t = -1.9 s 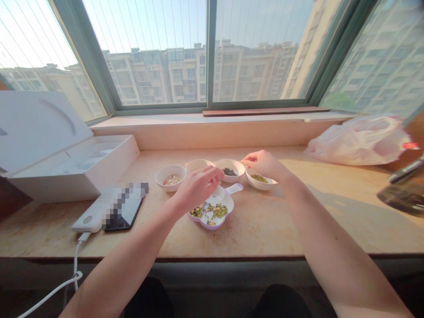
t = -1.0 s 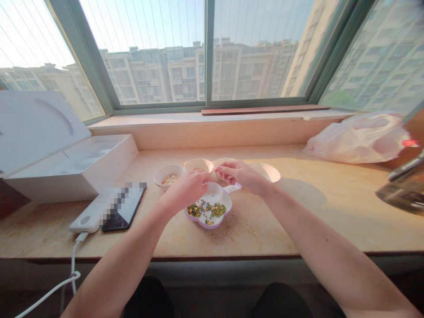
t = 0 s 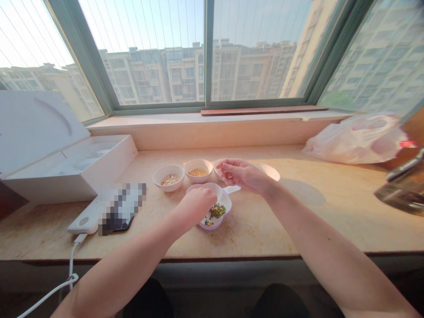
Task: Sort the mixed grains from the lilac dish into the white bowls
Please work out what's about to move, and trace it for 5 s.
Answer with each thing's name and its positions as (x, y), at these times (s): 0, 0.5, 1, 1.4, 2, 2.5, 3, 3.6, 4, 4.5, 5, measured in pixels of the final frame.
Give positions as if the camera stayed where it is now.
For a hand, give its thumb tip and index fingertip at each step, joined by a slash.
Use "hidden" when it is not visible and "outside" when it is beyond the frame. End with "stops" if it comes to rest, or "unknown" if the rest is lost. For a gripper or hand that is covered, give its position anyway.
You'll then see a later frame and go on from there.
pinch of green beans: (219, 167) (231, 159) (255, 167) hidden hidden hidden hidden hidden hidden hidden hidden
pinch of green beans: hidden hidden (223, 183) (216, 173) (212, 172) (213, 170) (214, 169) (252, 161) (254, 170) hidden hidden
pinch of green beans: hidden hidden hidden hidden hidden hidden hidden hidden hidden (218, 198) (215, 174)
left hand: (205, 202)/(208, 207) (206, 193)/(216, 196) (220, 190)/(225, 188) (220, 176)/(216, 171) (216, 173)/(211, 171) (204, 173)/(209, 169) (203, 201)/(209, 203) (206, 207)/(207, 214) (209, 204)/(209, 212) (210, 201)/(217, 205) (217, 176)/(211, 172)
right hand: (222, 166)/(217, 170) (230, 161)/(229, 163) (254, 171)/(260, 174) (239, 160)/(237, 164) (211, 176)/(210, 176) (213, 172)/(211, 174) (217, 171)/(212, 172) (254, 164)/(252, 166) (257, 176)/(256, 176) (258, 172)/(254, 170) (239, 156)/(238, 159)

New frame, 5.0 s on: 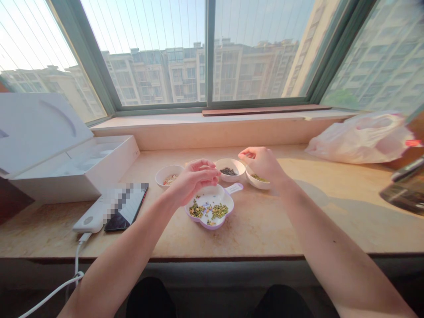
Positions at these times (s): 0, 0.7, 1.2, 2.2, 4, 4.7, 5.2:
pinch of green beans: (217, 174) (213, 172) (244, 162) (253, 171) hidden hidden hidden
pinch of yellow grains: hidden hidden hidden hidden hidden (216, 186) (199, 164)
left hand: (219, 175)/(213, 172) (218, 173)/(213, 170) (217, 215)/(218, 211) (217, 203)/(218, 210) (210, 197)/(215, 204) (211, 188)/(220, 193) (196, 165)/(204, 167)
right hand: (241, 156)/(239, 159) (211, 176)/(212, 177) (246, 163)/(247, 170) (252, 173)/(254, 172) (246, 156)/(244, 159) (257, 176)/(256, 175) (211, 192)/(208, 196)

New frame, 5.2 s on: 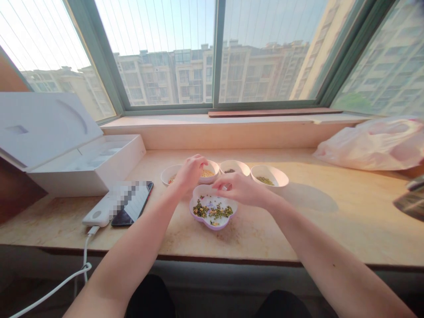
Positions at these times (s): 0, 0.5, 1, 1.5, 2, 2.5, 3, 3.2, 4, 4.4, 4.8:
pinch of green beans: hidden hidden (201, 203) (206, 192) (223, 172) (260, 166) (262, 170) hidden hidden hidden hidden
pinch of yellow grains: hidden hidden hidden hidden hidden hidden hidden hidden (217, 169) (204, 164) (202, 169)
left hand: (201, 165)/(208, 168) (204, 166)/(208, 168) (208, 169)/(212, 172) (207, 171)/(214, 171) (207, 181)/(210, 187) (215, 212)/(215, 219) (217, 206)/(222, 215) (216, 203)/(229, 211) (218, 171)/(217, 169) (204, 159)/(201, 159) (200, 170)/(204, 174)
right hand: (216, 193)/(212, 196) (199, 217)/(197, 206) (202, 208)/(202, 212) (203, 193)/(209, 199) (221, 170)/(228, 181) (259, 167)/(260, 170) (264, 171)/(263, 173) (262, 170)/(262, 172) (252, 164)/(252, 168) (238, 165)/(238, 170) (202, 220)/(200, 211)

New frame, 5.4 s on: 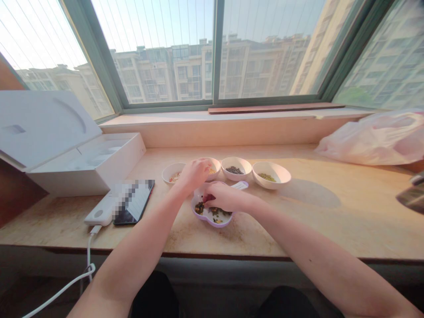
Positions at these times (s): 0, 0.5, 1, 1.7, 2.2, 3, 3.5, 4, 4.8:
pinch of black grains: hidden hidden hidden hidden (224, 203) (228, 177) (228, 166) (234, 164) hidden
left hand: (206, 168)/(210, 171) (207, 169)/(213, 171) (207, 171)/(212, 176) (225, 209)/(226, 213) (221, 202)/(229, 209) (224, 180)/(230, 179) (218, 179)/(225, 177) (216, 207)/(218, 216) (216, 198)/(229, 204)
right hand: (205, 208)/(206, 209) (210, 205)/(205, 208) (213, 185)/(214, 183) (229, 170)/(231, 169) (249, 157)/(252, 154) (228, 180)/(227, 183) (227, 166)/(226, 171) (237, 165)/(232, 165) (234, 166)/(230, 167)

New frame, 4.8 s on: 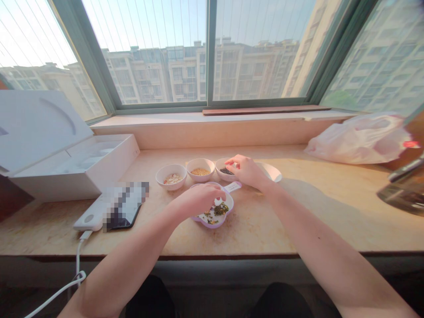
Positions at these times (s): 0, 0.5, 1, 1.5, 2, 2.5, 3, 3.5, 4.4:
pinch of green beans: (220, 199) (221, 177) (220, 173) (231, 160) (258, 171) hidden hidden hidden hidden
left hand: (210, 199)/(223, 204) (219, 178)/(230, 167) (216, 174)/(224, 163) (216, 185)/(222, 178) (218, 207)/(220, 213) (215, 201)/(227, 208) (216, 194)/(234, 193) (219, 172)/(214, 154) (212, 183)/(216, 186)
right hand: (228, 167)/(225, 167) (224, 167)/(220, 169) (219, 175)/(220, 182) (230, 162)/(229, 166) (260, 172)/(258, 173) (256, 171)/(255, 171) (249, 164)/(248, 165) (226, 167)/(224, 168) (228, 163)/(226, 167)

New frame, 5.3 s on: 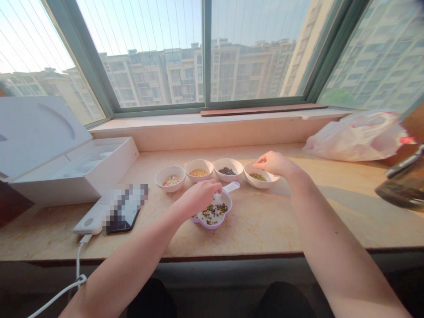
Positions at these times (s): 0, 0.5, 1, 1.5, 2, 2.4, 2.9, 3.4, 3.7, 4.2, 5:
pinch of green beans: (218, 192) (211, 171) (212, 176) (216, 171) (226, 174) (226, 171) (255, 167) hidden hidden hidden hidden
left hand: (211, 193)/(219, 197) (212, 174)/(208, 165) (215, 177)/(209, 165) (210, 179)/(211, 172) (212, 196)/(216, 203) (211, 195)/(218, 201) (218, 177)/(215, 173) (215, 174)/(211, 165) (215, 174)/(210, 167) (213, 187)/(218, 189) (211, 196)/(221, 203)
right hand: (255, 168)/(256, 170) (216, 172)/(215, 171) (210, 181)/(210, 179) (214, 174)/(216, 177) (229, 174)/(227, 180) (227, 171)/(223, 178) (256, 168)/(255, 169) (231, 159)/(230, 162) (210, 180)/(211, 177) (215, 170)/(215, 175) (216, 175)/(212, 180)

